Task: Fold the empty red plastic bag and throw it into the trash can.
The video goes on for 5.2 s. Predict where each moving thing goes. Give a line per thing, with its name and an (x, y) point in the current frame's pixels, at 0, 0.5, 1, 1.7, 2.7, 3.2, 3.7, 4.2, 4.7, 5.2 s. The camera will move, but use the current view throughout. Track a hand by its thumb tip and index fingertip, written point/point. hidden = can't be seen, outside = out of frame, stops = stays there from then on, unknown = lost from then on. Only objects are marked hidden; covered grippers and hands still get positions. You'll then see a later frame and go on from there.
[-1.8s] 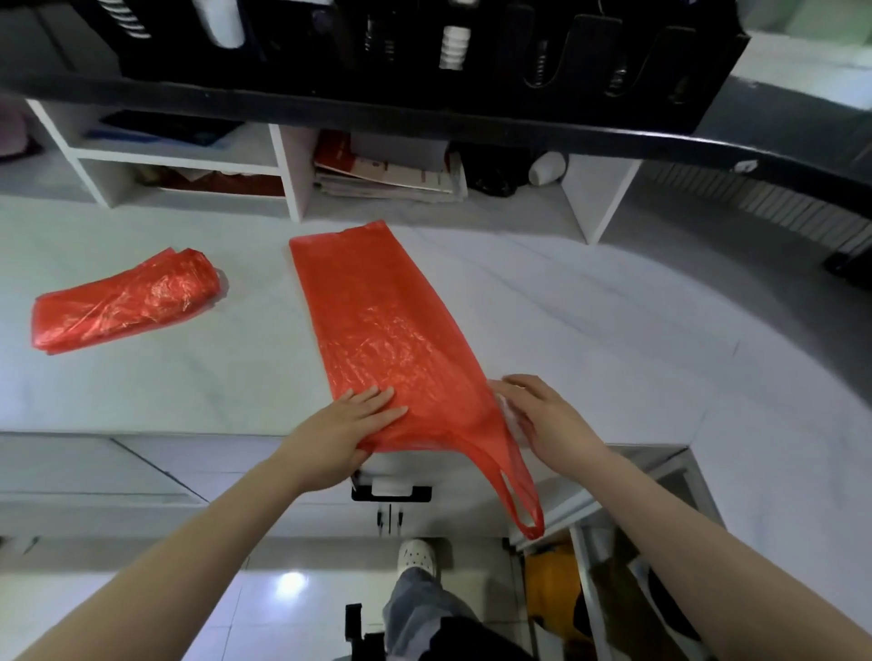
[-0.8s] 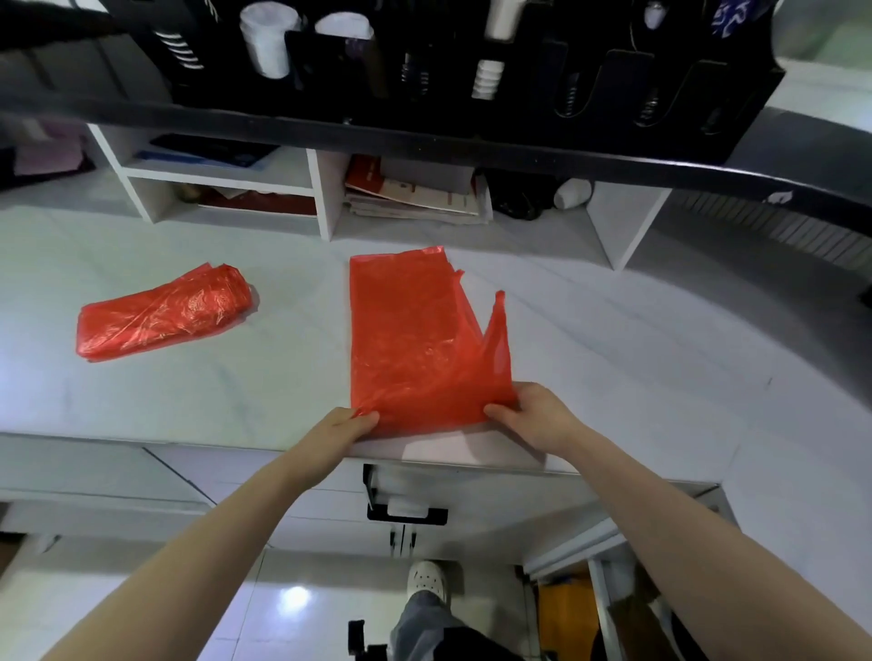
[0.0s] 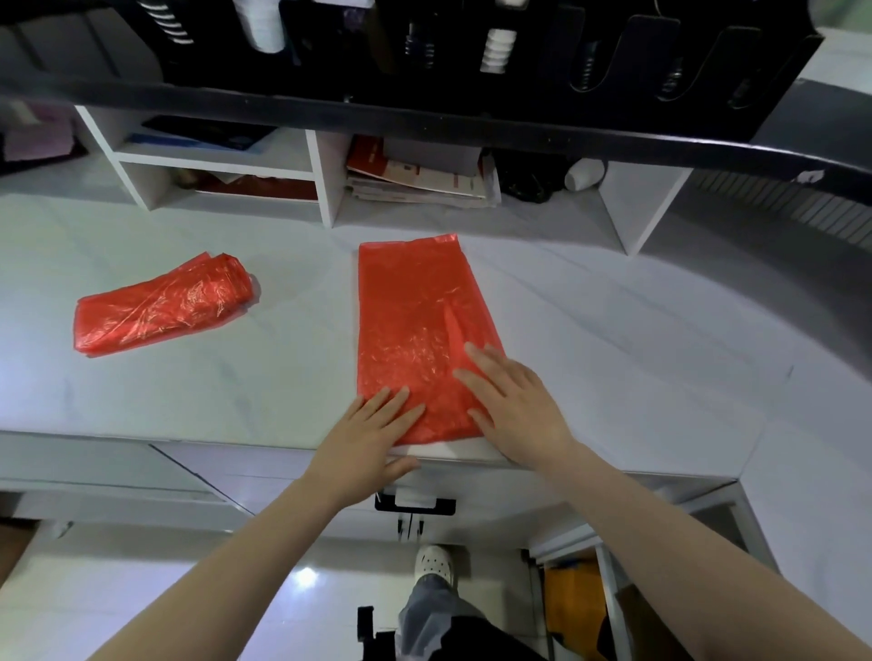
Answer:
red plastic bag: (422, 341) (422, 339) (422, 343) (421, 335) (421, 335) (426, 328) (427, 317) (435, 312) (433, 314) (425, 310)
left hand: (421, 455)/(421, 396) (375, 432)/(390, 406) (361, 376)/(362, 395) (420, 422)/(421, 375) (360, 377)/(391, 328) (421, 389)/(422, 338) (379, 329)/(370, 292) (433, 313)/(425, 282) (435, 310)/(423, 285) (413, 340)/(408, 297)
right hand: (471, 411)/(460, 366) (475, 441)/(472, 396) (486, 371)/(486, 362) (466, 399)/(465, 366) (488, 362)/(482, 336) (468, 388)/(459, 348) (472, 322)/(491, 291) (477, 316)/(462, 270) (448, 308)/(449, 287) (448, 312)/(460, 283)

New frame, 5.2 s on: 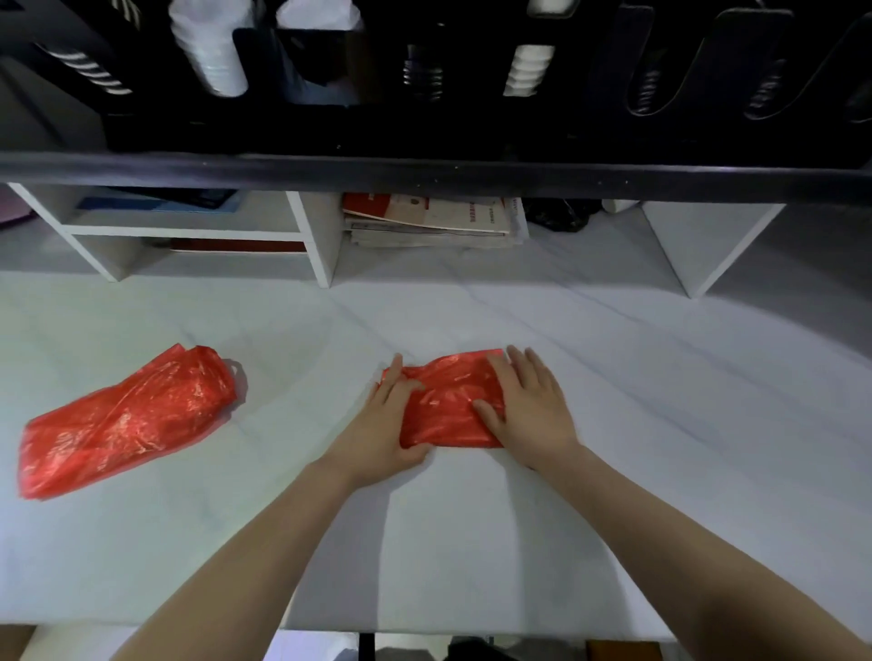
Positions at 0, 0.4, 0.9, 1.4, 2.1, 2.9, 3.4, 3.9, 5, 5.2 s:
red plastic bag: (447, 399) (443, 410) (436, 394) (424, 414) (102, 405) (144, 399) (154, 409) (262, 441) hidden hidden
red plastic bag: (129, 421) (129, 421) (129, 421) (129, 421) (129, 421) (129, 421) (91, 471) (188, 449) hidden hidden
left hand: (435, 444)/(425, 385) (410, 455)/(406, 411) (391, 401)/(372, 341) (390, 424)/(368, 408) (50, 435)/(34, 381) (134, 420)/(135, 374) (130, 414)/(135, 371) (243, 420)/(256, 417) unknown
right hand: (476, 401)/(488, 358) (486, 441)/(477, 392) (480, 388)/(475, 356) (448, 434)/(455, 378) (153, 382)/(137, 356) (148, 396)/(166, 344) (151, 401)/(176, 363) (282, 417)/(343, 388) unknown

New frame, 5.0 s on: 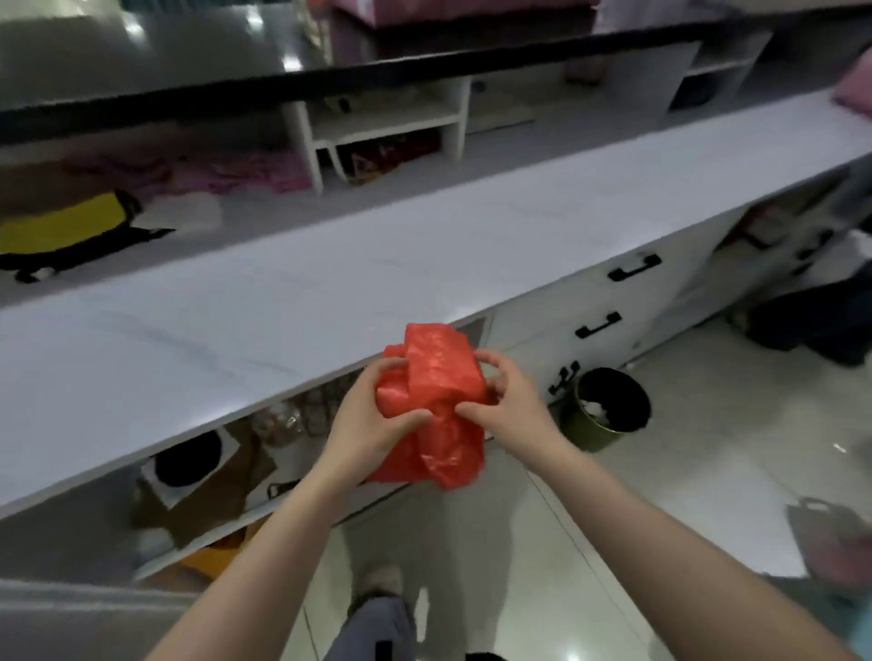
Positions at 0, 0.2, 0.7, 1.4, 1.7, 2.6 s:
red plastic bag: (444, 402) (531, 376) (653, 389) (759, 317) (724, 313) (678, 346)
red plastic bag: (398, 416) (471, 386) (567, 358) (681, 343) (686, 320) hidden
left hand: (437, 421)/(415, 361) (492, 400)/(491, 343) (586, 346)/(579, 341) (695, 314)/(671, 308) (697, 298)/(686, 294) (677, 337)/(669, 323)
right hand: (456, 410)/(469, 353) (537, 385)/(547, 338) (684, 381)/(682, 378) (756, 304)/(762, 300) (732, 299)/(731, 288) (686, 352)/(679, 351)

